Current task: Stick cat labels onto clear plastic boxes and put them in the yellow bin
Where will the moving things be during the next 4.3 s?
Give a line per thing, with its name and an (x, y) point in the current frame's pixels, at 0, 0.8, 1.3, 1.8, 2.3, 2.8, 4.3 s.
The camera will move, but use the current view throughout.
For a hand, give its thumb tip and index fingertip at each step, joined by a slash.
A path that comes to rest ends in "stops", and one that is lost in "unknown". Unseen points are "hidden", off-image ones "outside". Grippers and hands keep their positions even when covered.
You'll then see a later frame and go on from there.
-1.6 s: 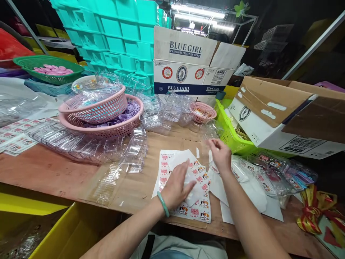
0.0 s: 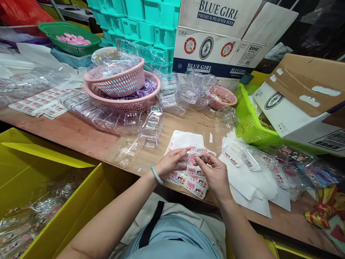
white label backing sheet: (187, 149) (187, 149) (187, 149) (188, 152) (188, 148) (192, 159) (183, 160)
clear plastic box: (194, 158) (197, 158) (260, 156) (252, 160) stops
clear plastic box: hidden hidden hidden (232, 117) (232, 117) (232, 117) (222, 110)
cat label: (198, 158) (197, 157) (259, 157) (254, 162) (254, 162) (254, 162) hidden
cat label: hidden hidden hidden hidden (200, 140) (206, 151) (223, 95)
left hand: (188, 150)/(192, 148) (193, 159)/(192, 148) (198, 152)/(199, 138) (189, 142)/(188, 139) (190, 146)/(189, 140) (197, 154)/(198, 150) (196, 136)/(196, 135)
right hand: (196, 158)/(196, 159) (211, 154)/(214, 152) (265, 159)/(278, 149) (209, 149)/(215, 143) (198, 147)/(207, 136) (203, 151)/(199, 148) (230, 108)/(232, 94)

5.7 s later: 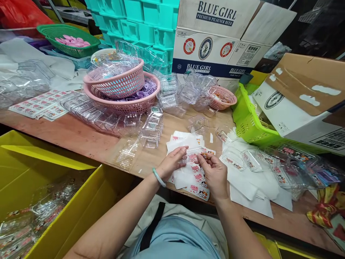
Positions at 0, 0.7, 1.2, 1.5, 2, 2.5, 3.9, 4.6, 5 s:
white label backing sheet: (183, 165) (183, 165) (183, 165) (187, 160) (184, 157) (185, 148) (184, 153) stops
clear plastic box: (193, 156) (193, 156) (203, 157) (247, 151) (236, 160) stops
cat label: (199, 156) (197, 156) (205, 159) (245, 152) (236, 163) stops
cat label: hidden hidden hidden hidden hidden (204, 165) (198, 169) (194, 171) (194, 171)
cat label: hidden hidden hidden hidden hidden (198, 146) (193, 153) (192, 156) (192, 157)
cat label: hidden hidden hidden hidden hidden (202, 155) (195, 161) hidden hidden
left hand: (186, 149)/(190, 148) (187, 149)/(190, 148) (197, 162)/(195, 149) (194, 159)/(193, 144) (186, 154)/(184, 138) (194, 172)/(198, 176) (194, 170)/(194, 173) (195, 171)/(197, 172) (196, 172)/(197, 172)
right hand: (198, 156)/(198, 156) (196, 156)/(195, 156) (202, 161)/(217, 142) (248, 154)/(260, 144) (199, 161)/(208, 166) (205, 155)/(207, 152) (206, 168)/(202, 164) (195, 177)/(194, 171) (197, 176)/(194, 173)

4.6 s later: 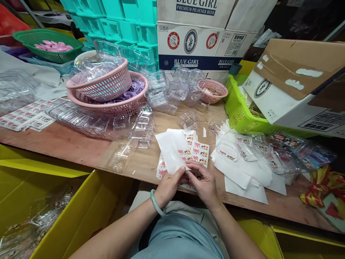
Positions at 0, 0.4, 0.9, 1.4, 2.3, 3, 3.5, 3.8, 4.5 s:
clear plastic box: hidden hidden hidden hidden (184, 152) (185, 157) (185, 157) (185, 157) (182, 145)
cat label: (187, 166) (186, 166) (186, 168) (212, 156) (212, 109) (192, 140) (192, 144) (193, 146) (202, 103)
left hand: (186, 166)/(190, 167) (188, 167)/(191, 167) (187, 169)/(190, 170) (176, 171)/(186, 184) (191, 142)/(190, 139) (187, 138)/(186, 141) (188, 148)/(185, 152) (187, 149)/(185, 152) (178, 130)/(176, 129)
right hand: (188, 173)/(187, 167) (189, 171)/(187, 168) (188, 174)/(187, 170) (220, 154)/(219, 155) (203, 117)/(212, 108) (201, 136)/(201, 134) (201, 142)/(208, 139) (199, 143)/(191, 147) (197, 117)/(202, 102)

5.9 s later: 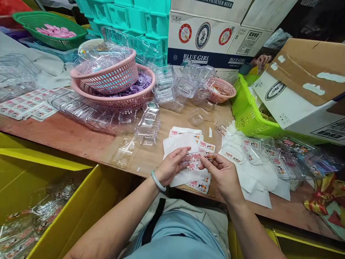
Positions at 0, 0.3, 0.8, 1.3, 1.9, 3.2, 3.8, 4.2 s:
white label backing sheet: (183, 160) (183, 160) (183, 160) (183, 160) (191, 161) (189, 156) (191, 153) (188, 152)
clear plastic box: (192, 158) (192, 159) (192, 158) (197, 158) (225, 126) stops
cat label: (199, 156) (199, 157) (197, 157) (199, 159) (225, 128) stops
cat label: hidden hidden hidden hidden (197, 157) hidden (197, 155) (222, 149)
left hand: (187, 149)/(191, 149) (186, 148)/(191, 149) (187, 148)/(192, 149) (200, 161)/(197, 149) (188, 162)/(192, 154) (191, 157)/(192, 152) (195, 154)/(195, 149) (182, 154)/(182, 152)
right hand: (201, 158)/(201, 160) (199, 159)/(200, 163) (196, 158)/(198, 162) (207, 158)/(223, 142) (227, 118)/(236, 112) (198, 159)/(196, 152) (199, 160)/(198, 154) (228, 148)/(224, 147)

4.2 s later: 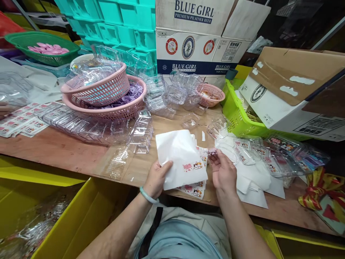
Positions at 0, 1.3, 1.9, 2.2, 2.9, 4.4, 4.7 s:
white label backing sheet: (181, 158) (178, 170) (178, 170) (178, 170) (178, 170) (177, 165) (184, 150)
clear plastic box: (190, 122) (173, 135) (179, 156) (179, 158) (180, 158) (213, 120) (213, 120)
cat label: (212, 152) (175, 127) (187, 155) (186, 158) (184, 159) (213, 120) (213, 120)
cat label: (192, 166) (190, 172) (190, 172) (190, 172) (190, 172) (187, 171) (196, 160)
left hand: (174, 160)/(174, 159) (166, 128)/(174, 130) (171, 153)/(174, 150) (170, 154)/(173, 151) (169, 155)/(173, 152) (178, 167)/(176, 159) (182, 179)/(183, 176)
right hand: (217, 151)/(214, 150) (179, 137)/(173, 130) (186, 153)/(187, 157) (185, 159)/(188, 164) (183, 159)/(190, 167) (186, 170)/(196, 172) (201, 156)/(208, 153)

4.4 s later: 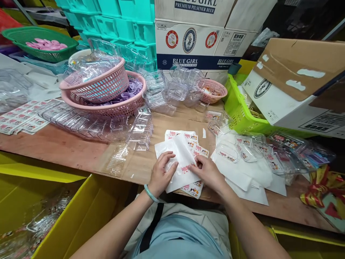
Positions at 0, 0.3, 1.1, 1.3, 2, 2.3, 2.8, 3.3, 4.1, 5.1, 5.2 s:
white label backing sheet: (178, 162) (185, 147) (179, 152) (181, 153) (179, 153) (171, 150) (169, 153) stops
clear plastic box: hidden hidden hidden hidden hidden (200, 104) (201, 103) (199, 106) (180, 157) (186, 155) (189, 155)
cat label: (188, 168) (197, 158) (189, 164) (190, 163) (213, 152) (193, 143) (208, 102) (208, 110) (190, 156) (193, 155) (193, 157)
left hand: (178, 164)/(177, 156) (183, 177)/(184, 174) (188, 162)/(191, 163) (188, 162)/(191, 163) (175, 170)/(166, 158) (184, 156)/(192, 157) (185, 158)/(185, 146) (183, 134)/(187, 132) (177, 152)/(183, 149) (187, 158)/(186, 150) (190, 162)/(190, 152)
right hand: (187, 167)/(197, 170) (201, 154)/(209, 150) (192, 166)/(189, 162) (191, 167)/(189, 162) (220, 150)/(219, 149) (187, 165)/(181, 154) (205, 106)/(208, 99) (201, 109)/(210, 98) (190, 155)/(191, 156) (193, 156)/(211, 134) (195, 161)/(196, 142)

